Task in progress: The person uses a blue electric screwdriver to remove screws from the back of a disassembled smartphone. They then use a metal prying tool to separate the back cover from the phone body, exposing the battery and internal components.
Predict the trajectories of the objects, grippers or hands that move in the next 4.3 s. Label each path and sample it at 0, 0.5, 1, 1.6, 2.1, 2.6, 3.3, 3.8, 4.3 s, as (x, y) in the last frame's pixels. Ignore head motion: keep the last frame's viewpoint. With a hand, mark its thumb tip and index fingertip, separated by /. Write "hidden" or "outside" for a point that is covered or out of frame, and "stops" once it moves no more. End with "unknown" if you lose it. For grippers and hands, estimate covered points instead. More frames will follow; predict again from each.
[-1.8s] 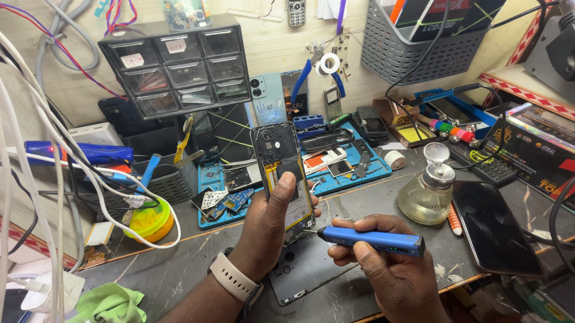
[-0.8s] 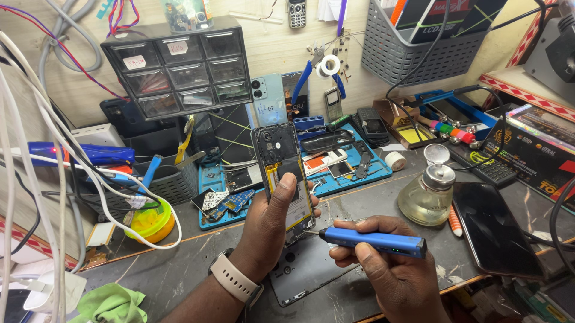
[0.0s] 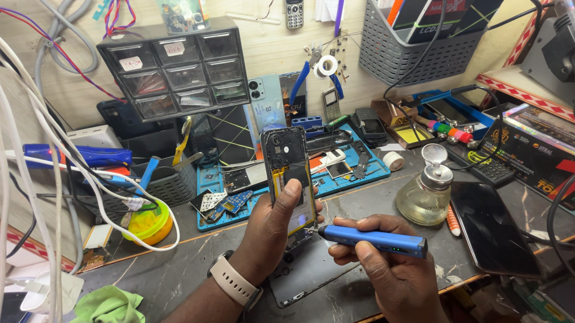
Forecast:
left hand: (290, 183)/(314, 194) (288, 184)/(312, 194) (287, 183)/(312, 196) (289, 183)/(312, 195) (289, 182)/(312, 193) (268, 173)/(310, 188) (283, 178)/(312, 194) (281, 177)/(311, 194) (274, 176)/(310, 193)
right hand: (365, 245)/(361, 225) (361, 247)/(357, 226) (362, 248)/(358, 227) (364, 248)/(359, 227) (366, 248)/(363, 228) (361, 237)/(355, 225) (359, 251)/(352, 232) (359, 252)/(353, 232) (355, 255)/(352, 236)

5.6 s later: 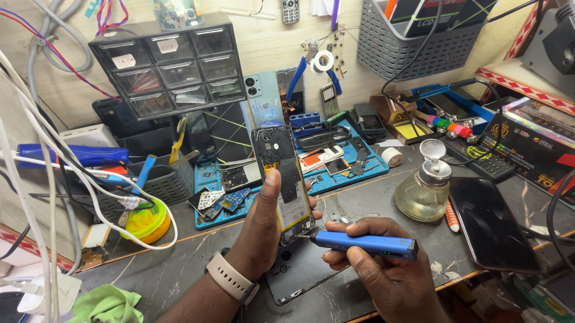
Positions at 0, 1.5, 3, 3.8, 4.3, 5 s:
blue electric screwdriver: (365, 244) (367, 243) (368, 243) (368, 243) (371, 241) (374, 230)
left hand: (267, 174)/(307, 183) (279, 178)/(314, 194) (278, 180)/(312, 194) (278, 179)/(313, 195) (276, 178)/(311, 193) (264, 171)/(303, 179)
right hand: (355, 252)/(351, 232) (357, 251)/(352, 231) (357, 250)/(353, 231) (357, 250)/(352, 231) (363, 248)/(360, 227) (364, 232)/(361, 217)

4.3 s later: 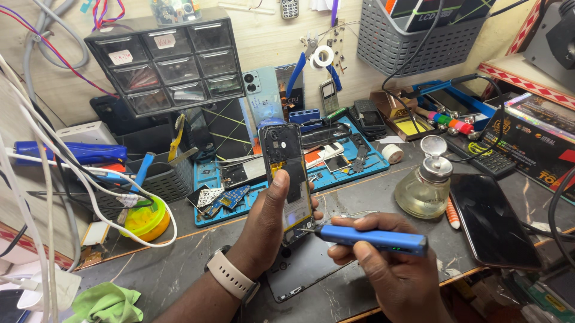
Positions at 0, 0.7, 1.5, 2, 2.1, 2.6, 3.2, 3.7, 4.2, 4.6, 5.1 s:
blue electric screwdriver: (371, 239) (374, 227) (354, 249) (353, 253) (352, 254) (350, 258) (354, 264) (358, 260) (360, 258) (360, 259) (365, 261)
left hand: (275, 175)/(311, 190) (262, 168)/(303, 176) (265, 171)/(306, 185) (262, 172)/(304, 183) (261, 172)/(304, 184) (256, 171)/(303, 184) stops
right hand: (363, 245)/(360, 225) (364, 230)/(361, 214) (345, 260)/(342, 238) (346, 262)/(340, 240) (346, 265)/(339, 241) (342, 268)/(336, 245) (344, 268)/(338, 249) (348, 266)/(344, 245) (351, 265)/(346, 244) (351, 267)/(346, 244) (356, 265)/(351, 245)

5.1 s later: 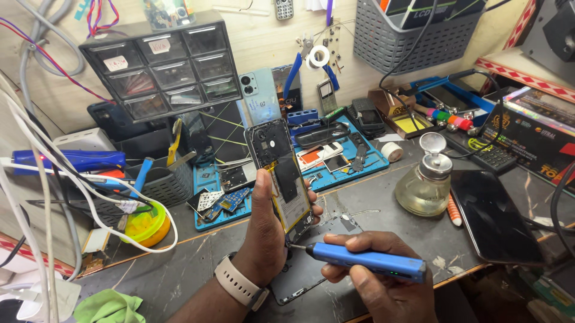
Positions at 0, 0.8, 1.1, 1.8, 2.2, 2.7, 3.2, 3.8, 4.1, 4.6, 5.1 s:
blue electric screwdriver: (367, 260) (363, 261) (363, 259) (364, 258) (364, 257) (363, 257) (363, 259) (363, 262) (362, 261) (377, 249) (314, 227)
left hand: (255, 172)/(306, 182) (261, 177)/(312, 187) (263, 180)/(312, 187) (262, 180)/(311, 186) (263, 179)/(311, 186) (266, 180)/(311, 189) (265, 180)/(311, 188) (266, 179)/(312, 185) (263, 178)/(311, 185) (256, 173)/(309, 183) (249, 169)/(302, 179)
right hand: (357, 265)/(352, 245) (353, 268)/(347, 247) (354, 266)/(347, 246) (355, 265)/(349, 243) (355, 265)/(350, 244) (351, 266)/(345, 243) (354, 267)/(346, 245) (354, 269)/(348, 247) (354, 269)/(347, 246) (369, 255)/(367, 236) (305, 249)/(312, 220)

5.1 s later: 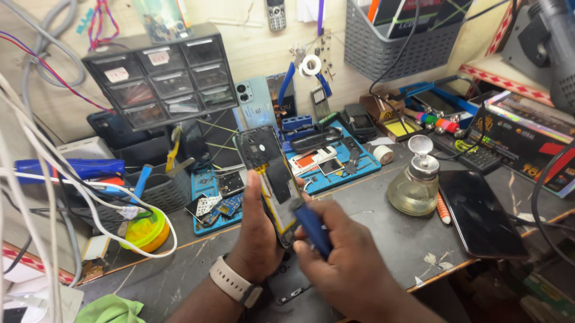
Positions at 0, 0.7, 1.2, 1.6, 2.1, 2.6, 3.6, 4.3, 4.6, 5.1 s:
opened smartphone with exposed battery: (271, 182) (283, 179) (283, 179) (288, 179) (267, 180) (280, 179) (274, 180) (268, 176) (255, 182) (268, 177)
blue electric screwdriver: (311, 227) (282, 247) (279, 258) (290, 260) (311, 229) (291, 247) (287, 257) (295, 242) (309, 234) (296, 239)
left hand: (247, 172)/(299, 182) (258, 177)/(301, 192) (264, 176)/(302, 193) (279, 174)/(307, 193) (247, 165)/(288, 180) (270, 176)/(298, 191) (265, 176)/(291, 189) (259, 173)/(287, 184) (235, 169)/(279, 182) (256, 176)/(288, 187)
right hand: (303, 248)/(308, 220) (288, 252)/(277, 215) (279, 250)/(277, 220) (288, 248)/(289, 224) (298, 231)/(299, 220) (290, 247)/(283, 218) (289, 256)/(281, 211) (297, 243)/(292, 201) (305, 238)/(302, 231) (291, 245)/(283, 209)

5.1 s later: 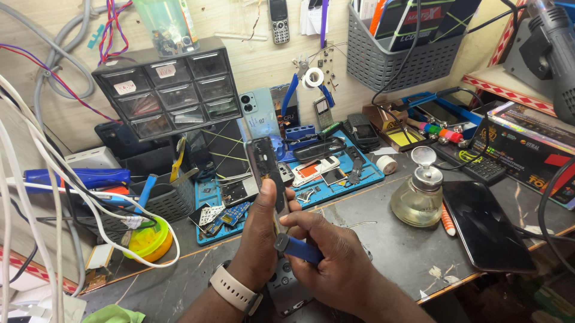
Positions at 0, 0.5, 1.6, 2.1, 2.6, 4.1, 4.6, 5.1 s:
opened smartphone with exposed battery: (271, 186) (276, 183) (264, 189) (276, 183) (260, 188) (259, 185) (281, 191) (274, 190)
blue electric screwdriver: (299, 249) (285, 266) (332, 215) (293, 247) (304, 236) (323, 217) (309, 226) (332, 213)
left hand: (260, 184)/(292, 195) (269, 182)/(293, 198) (235, 175)/(291, 183) (266, 187)/(299, 194) (239, 179)/(284, 186) (244, 186)/(284, 183) (275, 203)/(300, 195) (260, 190)/(299, 190)
right hand: (294, 254)/(287, 218) (287, 262)/(280, 221) (308, 226)/(316, 198) (296, 254)/(288, 211) (306, 247)/(306, 241) (313, 230)/(316, 208) (300, 238)/(303, 204) (320, 220)/(327, 203)

